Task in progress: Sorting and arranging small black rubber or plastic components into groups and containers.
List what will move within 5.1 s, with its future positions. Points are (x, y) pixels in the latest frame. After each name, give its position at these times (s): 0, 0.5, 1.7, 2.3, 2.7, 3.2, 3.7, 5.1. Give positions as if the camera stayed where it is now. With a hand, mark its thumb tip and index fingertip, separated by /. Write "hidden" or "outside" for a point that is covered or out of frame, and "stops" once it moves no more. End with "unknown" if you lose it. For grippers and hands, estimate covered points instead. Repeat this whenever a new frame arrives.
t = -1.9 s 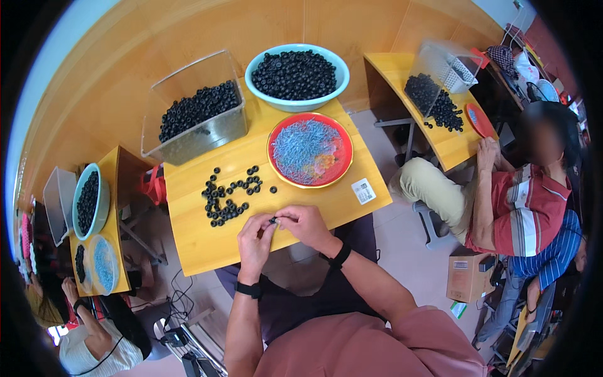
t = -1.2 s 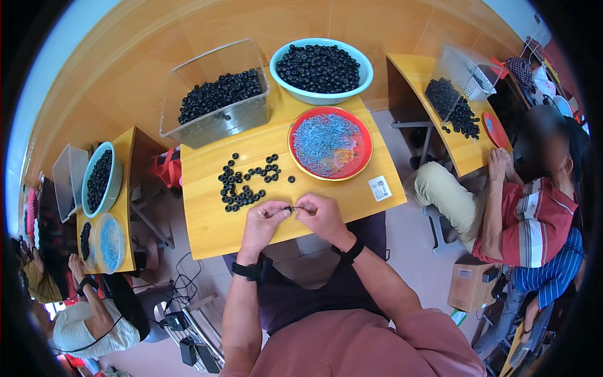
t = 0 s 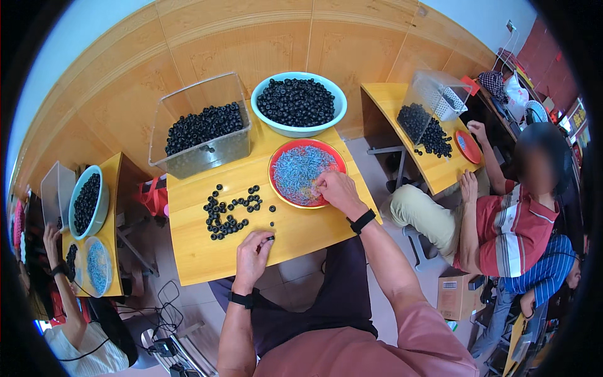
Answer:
right hand: (321, 186)/(322, 183) (329, 181)/(325, 178) (321, 181)/(318, 181) (329, 179)/(326, 179) (320, 190)/(319, 190) (304, 219)/(300, 214) (282, 237)/(278, 231) (284, 234)/(283, 227)

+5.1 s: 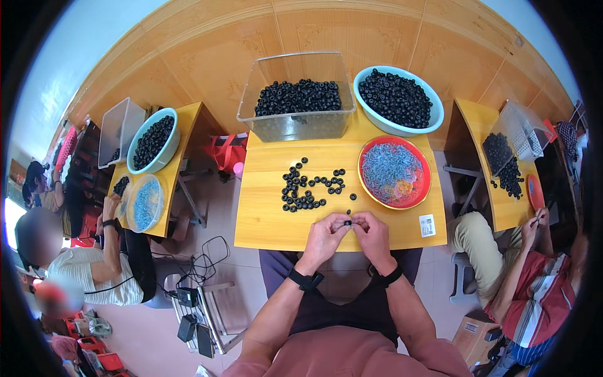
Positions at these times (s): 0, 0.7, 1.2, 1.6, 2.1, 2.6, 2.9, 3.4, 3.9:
small black plastic cap: (349, 212) (349, 212) (349, 212) (349, 212) (349, 212) (354, 215) (357, 216) (354, 223) (355, 224)

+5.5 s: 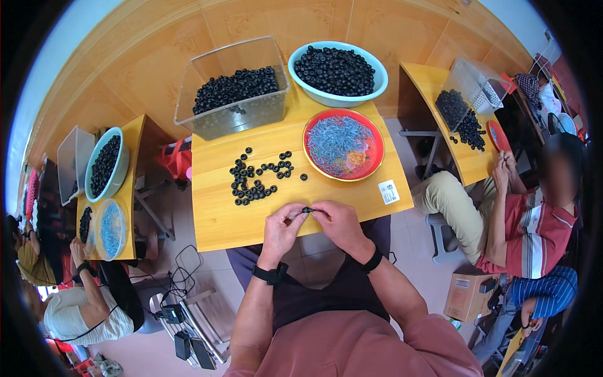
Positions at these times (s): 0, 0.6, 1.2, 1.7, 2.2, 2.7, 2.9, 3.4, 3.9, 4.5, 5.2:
right hand: (316, 213)/(315, 206) (316, 211)/(313, 206) (316, 211)/(315, 207) (316, 208)/(314, 207) (309, 206)/(306, 201) (311, 204)/(310, 199) (310, 205)/(310, 199) (307, 207)/(313, 202) (307, 211)/(309, 208) (307, 210)/(312, 208) (361, 115)/(362, 98)

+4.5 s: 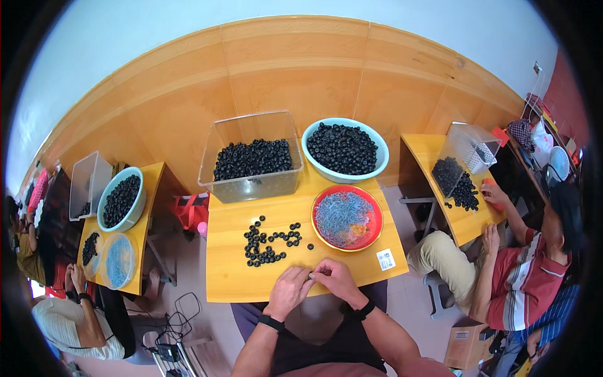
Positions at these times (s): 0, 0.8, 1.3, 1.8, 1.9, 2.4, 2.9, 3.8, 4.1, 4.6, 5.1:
black plastic wheel: (297, 234) (297, 234) (297, 234) (297, 234) (297, 234) (297, 235) (299, 248) (304, 272) stops
left hand: (314, 279)/(310, 272) (318, 280)/(311, 271) (316, 277)/(312, 272) (313, 277)/(307, 277) (313, 275)/(308, 275) (314, 274)/(310, 276) (303, 274)/(301, 262) (307, 275)/(301, 270) stops
right hand: (311, 274)/(315, 273) (364, 195)/(365, 180) outside (323, 274)/(327, 270) (303, 231)/(301, 231) (300, 235)/(297, 234) (303, 268)/(307, 262) (367, 223)/(364, 223) (365, 222)/(360, 221) (359, 228)/(359, 229) (359, 223)/(359, 219)

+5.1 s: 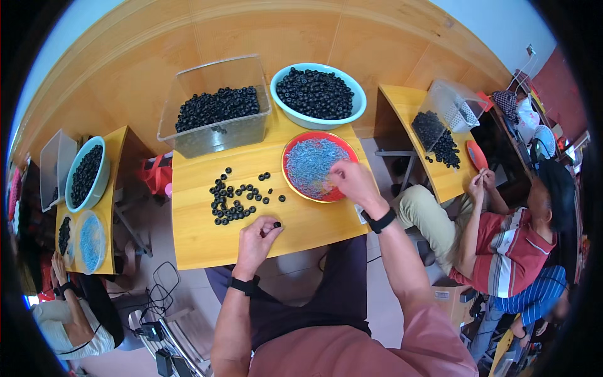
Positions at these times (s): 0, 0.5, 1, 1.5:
right hand: (336, 172)/(336, 169) (347, 173)/(344, 171) (345, 176)/(345, 178) (336, 179)/(333, 176)

